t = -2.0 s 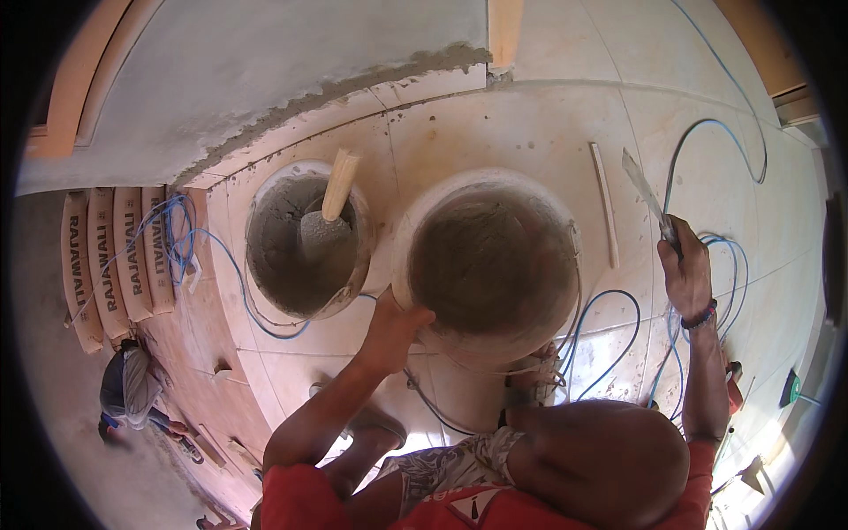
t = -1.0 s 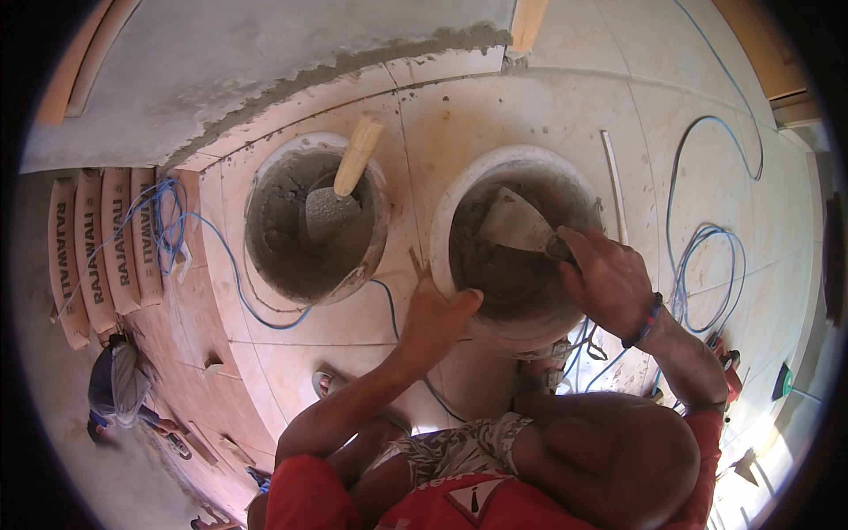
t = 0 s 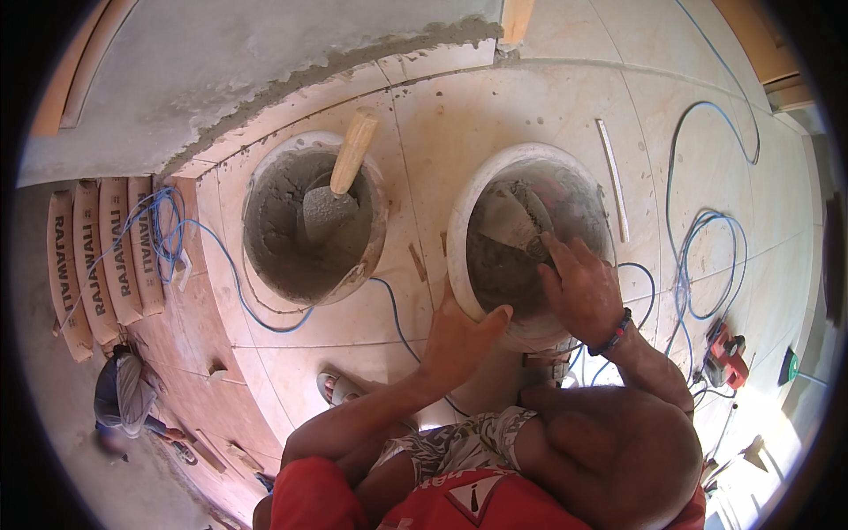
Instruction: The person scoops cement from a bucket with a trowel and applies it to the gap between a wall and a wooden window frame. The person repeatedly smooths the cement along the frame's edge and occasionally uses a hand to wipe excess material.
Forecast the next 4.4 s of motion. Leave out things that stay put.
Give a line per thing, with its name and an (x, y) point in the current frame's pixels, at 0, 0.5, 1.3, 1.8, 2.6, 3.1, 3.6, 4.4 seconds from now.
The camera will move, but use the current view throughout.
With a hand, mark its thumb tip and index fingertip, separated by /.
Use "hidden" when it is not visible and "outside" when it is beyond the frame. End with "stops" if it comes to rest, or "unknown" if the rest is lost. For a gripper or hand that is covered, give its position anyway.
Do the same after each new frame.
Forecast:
metal scraper trowel with black handle: (522, 231) (526, 233) (542, 70) (521, 55) (505, 48) (518, 50) (562, 189) (504, 256)
white cement bucket with wire handle: (530, 246) (525, 242) (505, 246) stops
left hand: (506, 309)/(473, 266) (495, 299)/(471, 270) (461, 301)/(454, 280) (462, 298)/(453, 278) (463, 301)/(450, 276) (466, 296)/(454, 275) (474, 293)/(450, 261) (442, 282)/(461, 294)
right hand: (546, 269)/(549, 237) (554, 276)/(557, 241) (577, 84)/(576, 78) (544, 48)/(544, 45) (519, 30)/(521, 28) (531, 36)/(536, 28) (644, 208)/(606, 168) (560, 272)/(531, 247)

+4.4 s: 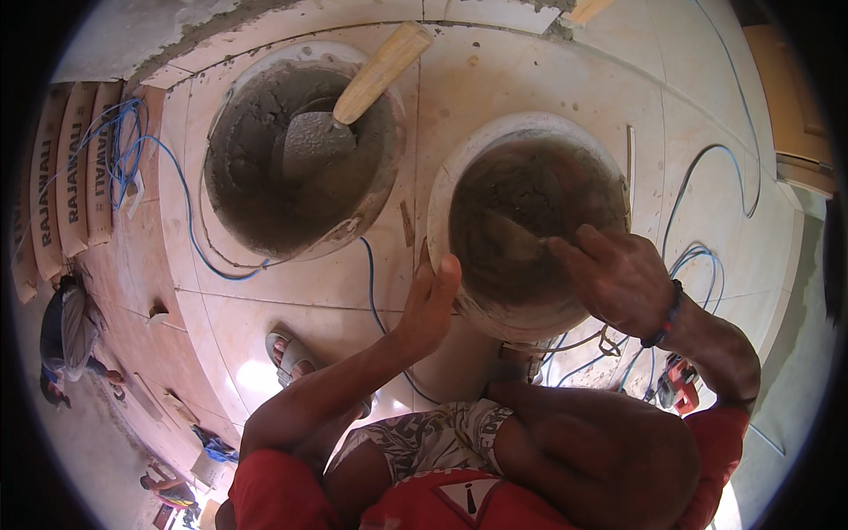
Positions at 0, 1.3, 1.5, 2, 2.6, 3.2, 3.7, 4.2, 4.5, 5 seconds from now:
metal scraper trowel with black handle: (525, 242) (611, 67) (595, 50) (575, 30) (592, 23) (596, 43) (576, 24) (611, 29) (623, 169) (553, 212)
left hand: (447, 258)/(457, 271) (428, 253)/(453, 247) (428, 254)/(455, 245) (433, 253)/(449, 237) (437, 250)/(446, 231) (435, 251)/(445, 230) (437, 249)/(447, 229) (441, 249)/(450, 232) (442, 248)/(455, 238) (454, 252)/(457, 223)
right hand: (580, 275)/(559, 241) (648, 110)/(649, 88) (616, 64)/(627, 58) (589, 19)/(602, 17) (625, 21)/(623, 9) (629, 63)/(620, 45) (596, 25)/(593, 11) (648, 42)/(648, 27) (708, 210)/(699, 169) (622, 251)/(600, 208)

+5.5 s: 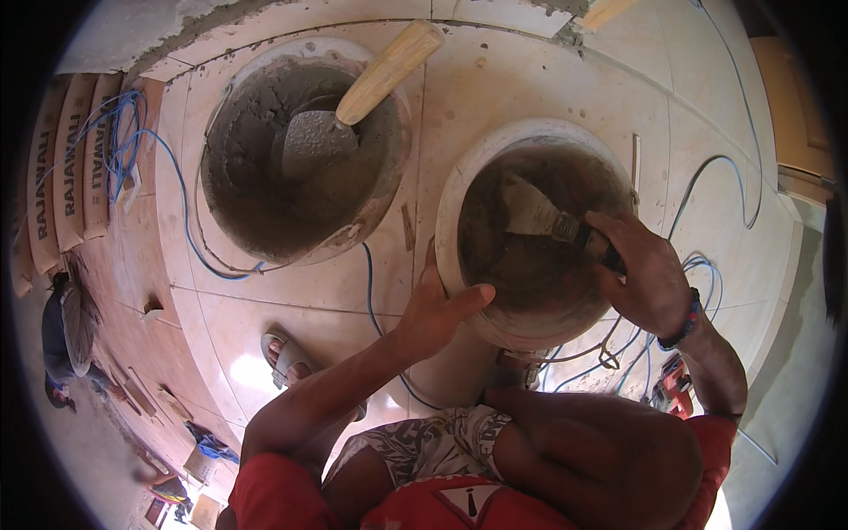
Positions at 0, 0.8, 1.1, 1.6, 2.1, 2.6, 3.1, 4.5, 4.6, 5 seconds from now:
metal scraper trowel with black handle: (554, 221) (540, 233) (557, 243) (634, 86) (592, 57) (589, 43) (591, 27) (590, 36) stops
right hand: (605, 268)/(594, 220) (581, 287)/(578, 244) (606, 306)/(611, 265) (661, 150)/(650, 122) (612, 75)/(602, 69) (608, 32)/(599, 31) (610, 6)/(604, 3) (603, 17)/(603, 17) stops

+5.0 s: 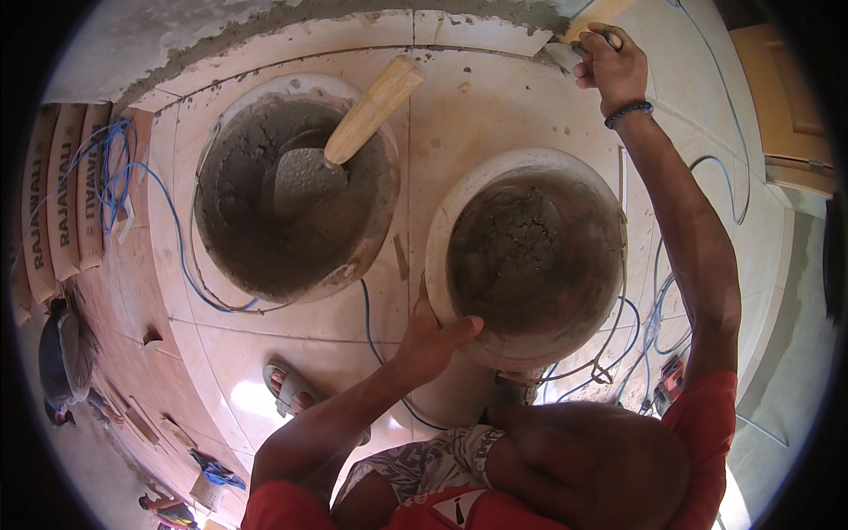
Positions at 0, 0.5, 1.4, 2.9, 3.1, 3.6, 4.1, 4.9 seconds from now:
metal scraper trowel with black handle: (575, 52) (583, 53) (586, 58) (594, 48) (609, 67) (583, 101) (573, 84) (581, 68)
right hand: (586, 34)/(586, 28) (605, 52)/(602, 41) (604, 72)/(597, 61) (617, 39)/(613, 32) (633, 81)/(629, 71) (597, 130)/(597, 114) (583, 106)/(581, 90) (591, 80)/(585, 68)

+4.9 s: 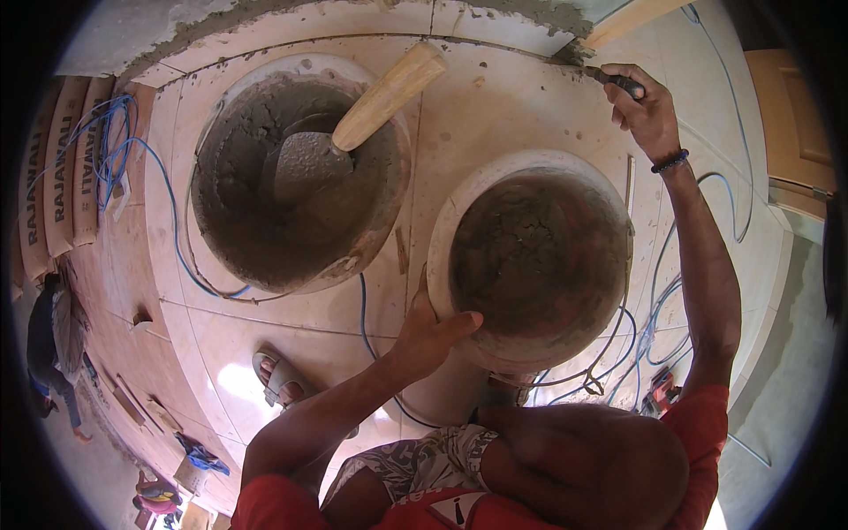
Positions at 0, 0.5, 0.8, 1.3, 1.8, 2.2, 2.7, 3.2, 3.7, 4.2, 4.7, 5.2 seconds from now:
metal scraper trowel with black handle: (599, 74) (605, 43) (659, 87) (695, 206) (682, 200) (697, 236) (615, 289) (612, 259) (580, 271) (563, 275) (577, 277) (671, 143)
white cement bucket with wire handle: (526, 261) (525, 262) (525, 260) (475, 251) (470, 260) (528, 253) (558, 261) (554, 261) (559, 265) (558, 264) (547, 258) (532, 258)
right hand: (608, 87)/(602, 74) (640, 46)/(629, 43) (697, 107)/(686, 98) (719, 243)/(714, 225) (702, 233)/(698, 218) (728, 287)/(725, 258) (643, 320)/(651, 299) (638, 297)/(642, 280) (603, 309)/(609, 294) (592, 313)/(597, 297) (643, 309)/(635, 294) (689, 198)/(694, 182)

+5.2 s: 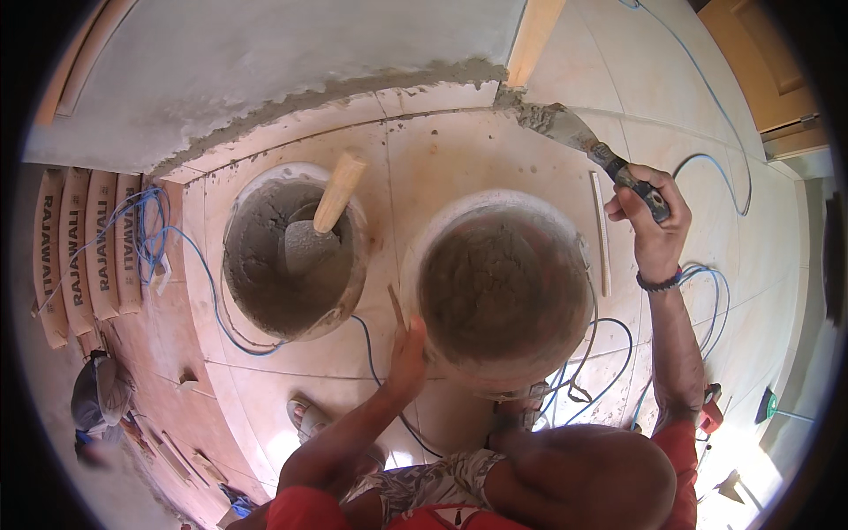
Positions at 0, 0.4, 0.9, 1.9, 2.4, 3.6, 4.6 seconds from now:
metal scraper trowel with black handle: (592, 147) (540, 111) (520, 88) (535, 96) (522, 79) (563, 123) (536, 125)
right hand: (625, 192)/(629, 174) (549, 120)/(557, 111) (529, 78)/(542, 78) (539, 76)/(550, 79) (531, 63)/(541, 63) (574, 140)/(575, 124) (551, 125)/(558, 124)

